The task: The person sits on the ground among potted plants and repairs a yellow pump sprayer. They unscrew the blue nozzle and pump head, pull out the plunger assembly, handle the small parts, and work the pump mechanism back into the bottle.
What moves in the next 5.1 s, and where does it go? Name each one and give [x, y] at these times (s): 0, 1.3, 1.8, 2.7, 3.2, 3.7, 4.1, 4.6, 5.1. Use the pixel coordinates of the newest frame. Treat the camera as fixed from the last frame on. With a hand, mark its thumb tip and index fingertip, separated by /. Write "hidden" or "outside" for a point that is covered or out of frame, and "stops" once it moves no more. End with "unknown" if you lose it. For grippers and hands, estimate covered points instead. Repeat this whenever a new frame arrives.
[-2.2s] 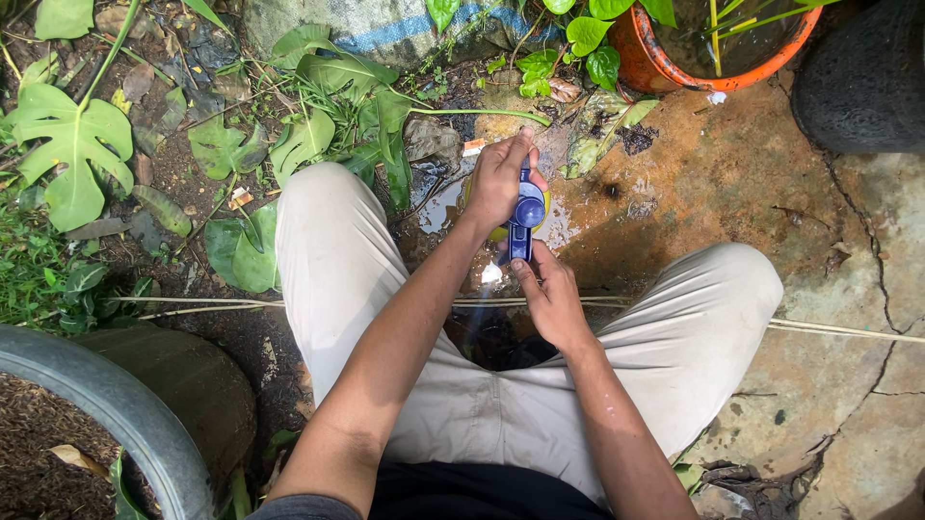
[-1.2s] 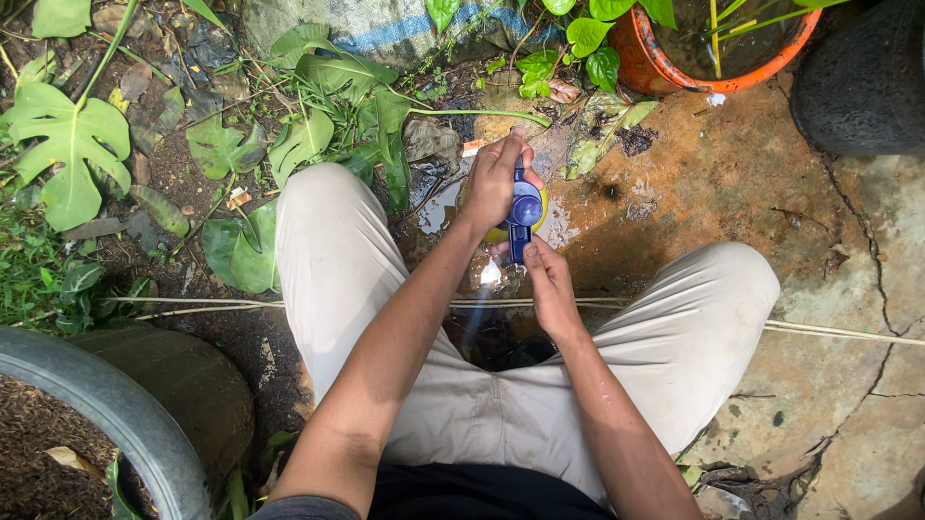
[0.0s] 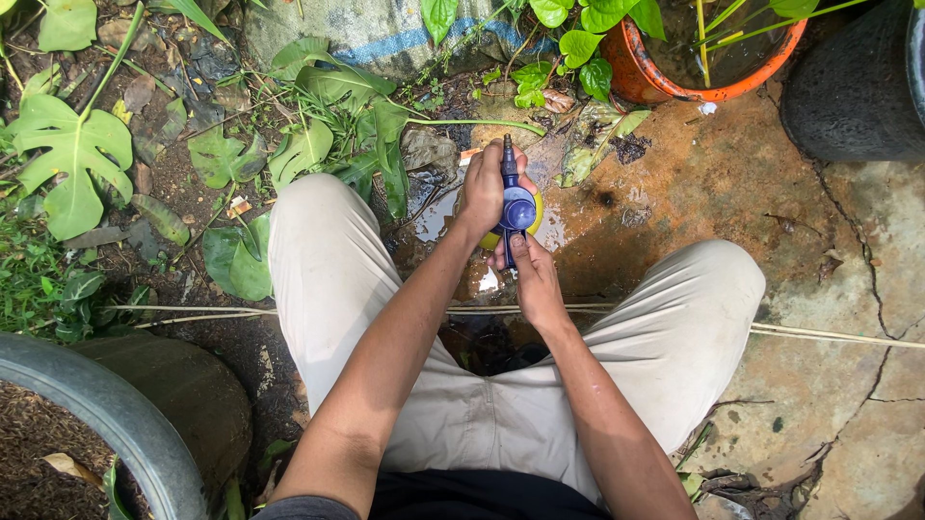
yellow pump sprayer with blue head: [516, 217] [519, 214] [520, 214] [520, 214] [520, 214] [519, 214] [520, 217] [510, 211] [586, 207]
blue sprayer nozzle with brass tip: [509, 156] [507, 150] [507, 148] [507, 148] [507, 148] [507, 148] [507, 149] [503, 171] [544, 166]
left hand: [497, 129]/[525, 152] [522, 147]/[495, 124] [522, 145]/[509, 125] [522, 143]/[509, 127] [521, 143]/[509, 128] [521, 146]/[505, 129] [522, 147]/[510, 133] [502, 139]/[529, 151] [521, 165]/[554, 133]
right hand: [515, 233]/[496, 253] [515, 234]/[495, 254] [514, 235]/[496, 254] [514, 236]/[496, 255] [515, 236]/[495, 256] [515, 237]/[497, 258] [507, 242]/[488, 261] [481, 239]/[483, 253] [656, 274]/[652, 254]

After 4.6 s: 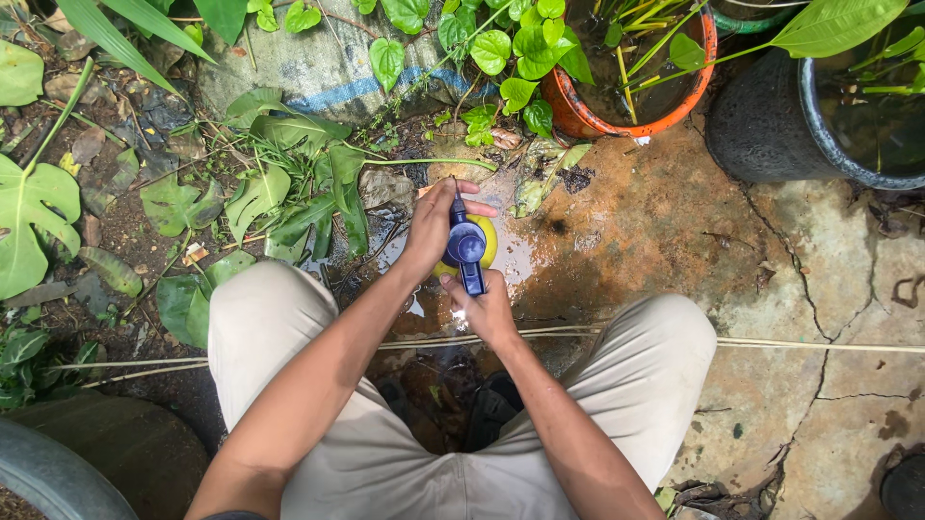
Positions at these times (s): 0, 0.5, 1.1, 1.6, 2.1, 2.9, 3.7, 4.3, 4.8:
yellow pump sprayer with blue head: [467, 244] [530, 241] [494, 273] [503, 267] [524, 299] [462, 262] [503, 210] [498, 286] [502, 276]
blue sprayer nozzle with brass tip: [458, 207] [485, 207] [532, 312] [562, 290] [555, 267] [532, 243] [453, 180] [461, 213] [458, 202]
left hand: [454, 177]/[481, 187] [463, 208]/[493, 176] [529, 311]/[537, 282] [552, 295]/[562, 268] [546, 272]/[554, 253] [523, 257]/[529, 231] [430, 172]/[435, 158] [453, 211]/[454, 204] [482, 266]/[477, 239]
right hand: [440, 273]/[443, 286] [602, 299]/[598, 280] [677, 270]/[619, 260] [603, 158]/[567, 216] [537, 140]/[505, 203] [554, 168]/[531, 147] [491, 235]/[513, 167] [486, 249]/[508, 196] [484, 233]/[509, 196]

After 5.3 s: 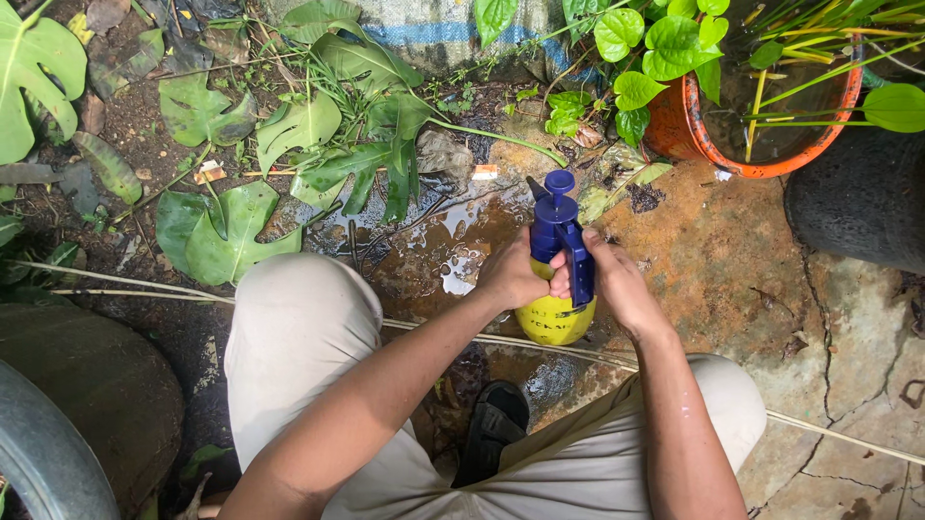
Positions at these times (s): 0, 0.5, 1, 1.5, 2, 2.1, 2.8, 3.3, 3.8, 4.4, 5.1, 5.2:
yellow pump sprayer with blue head: [555, 282] [550, 283] [555, 281] [556, 282] [562, 268] [559, 256] [534, 264] stops
blue sprayer nozzle with brass tip: [536, 189] [521, 189] [533, 188] [535, 188] [550, 195] [553, 190] [545, 220] stops
left hand: [558, 286]/[539, 235] [560, 289]/[528, 239] [569, 291]/[537, 240] [567, 289]/[538, 233] [525, 200]/[541, 194] [525, 188]/[541, 180] [532, 193]/[552, 194] [537, 195]/[548, 198] [532, 190]/[551, 195] [536, 195]/[555, 197] [538, 198]/[546, 199] [539, 196]/[535, 203]
right hand: [590, 231]/[560, 261] [570, 249]/[555, 267] [582, 241]/[569, 265] [583, 239]/[571, 263] [619, 244]/[611, 281] [615, 254]/[603, 286] [542, 317]/[533, 308] [528, 315]/[519, 318] [531, 321]/[520, 322] [554, 336]/[533, 321] stops

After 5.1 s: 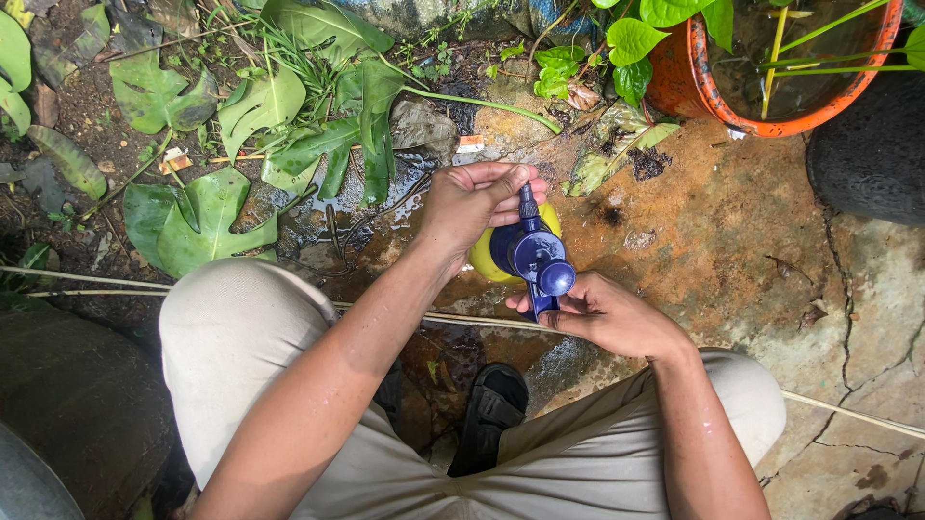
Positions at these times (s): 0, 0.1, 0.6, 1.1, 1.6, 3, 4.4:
blue sprayer nozzle with brass tip: [528, 201] [527, 201] [527, 193] [526, 192] [524, 190] [506, 180] [501, 172]
left hand: [524, 173]/[534, 173] [525, 171]/[522, 178] [521, 175]/[548, 178] [525, 174]/[544, 175] [522, 192]/[537, 187] [527, 197]/[508, 184] [530, 177]/[508, 169]

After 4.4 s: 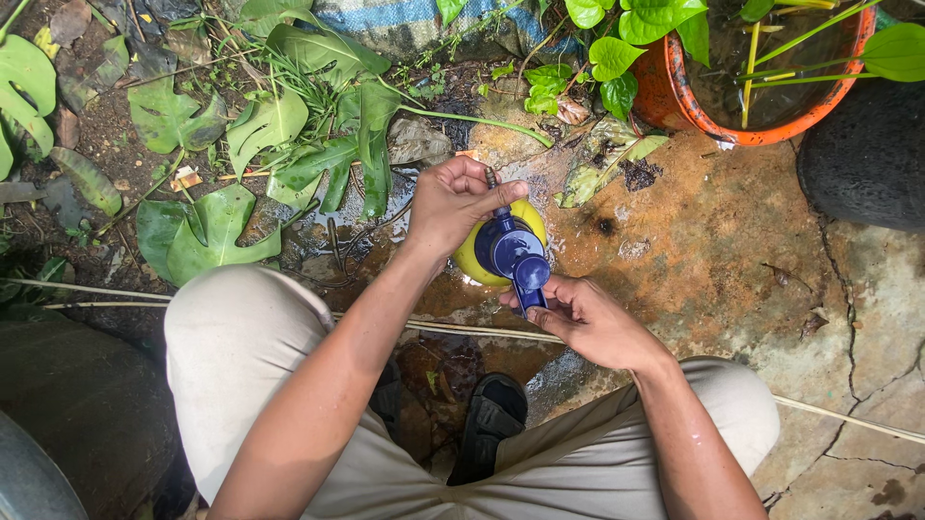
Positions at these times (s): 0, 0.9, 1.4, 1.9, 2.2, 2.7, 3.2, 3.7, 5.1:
yellow pump sprayer with blue head: [502, 244] [502, 243] [502, 243] [515, 256] [523, 276] [522, 281] [512, 243] [510, 233] [488, 262]
blue sprayer nozzle with brass tip: [493, 183] [495, 186] [454, 163] [489, 269] [520, 310] [527, 323] [495, 246] hidden hidden
left hand: [520, 187]/[500, 180] [508, 191]/[511, 166] [456, 140]/[465, 129] [521, 290]/[530, 274] [551, 339]/[553, 318] [555, 346]/[556, 327] [527, 256]/[536, 237] [514, 221]/[522, 203] [511, 219]/[526, 192]
right hand: [529, 316]/[506, 301] [527, 316]/[506, 299] [535, 322]/[506, 302] [560, 364]/[534, 341] [569, 389]/[569, 381] [579, 395]/[568, 386] [544, 351]/[551, 347] [530, 326]/[549, 330] [522, 242]/[537, 237]

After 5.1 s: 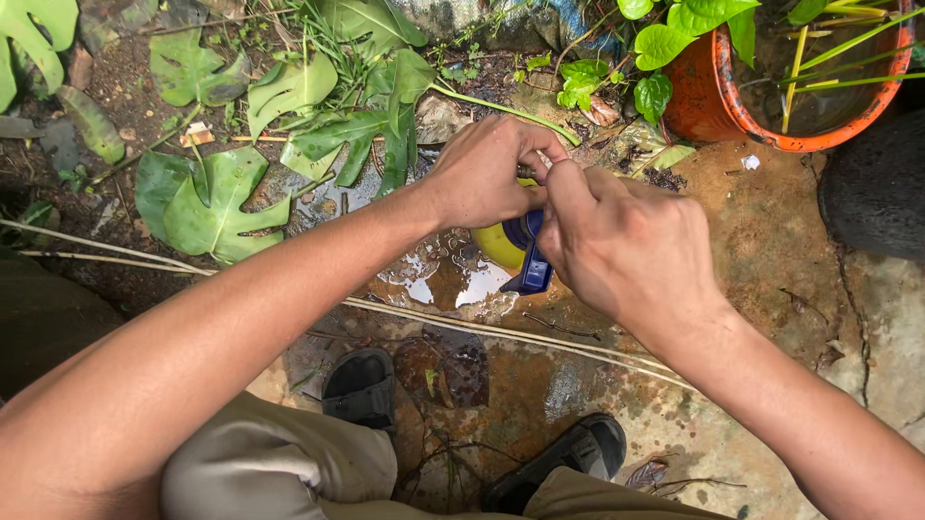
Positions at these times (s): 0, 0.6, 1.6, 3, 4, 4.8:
yellow pump sprayer with blue head: [517, 238] [525, 244] [521, 248] [515, 248] [528, 231] [543, 297]
left hand: [544, 199]/[562, 172] [569, 207]/[565, 170] [549, 194]/[541, 178] [545, 193]/[535, 178] [554, 202]/[568, 163] [572, 372]/[590, 364]
right hand: [562, 212]/[581, 205] [620, 205]/[683, 166] [514, 174]/[538, 182] [546, 164]/[537, 192] [531, 279]/[517, 272] [561, 416]/[572, 397]

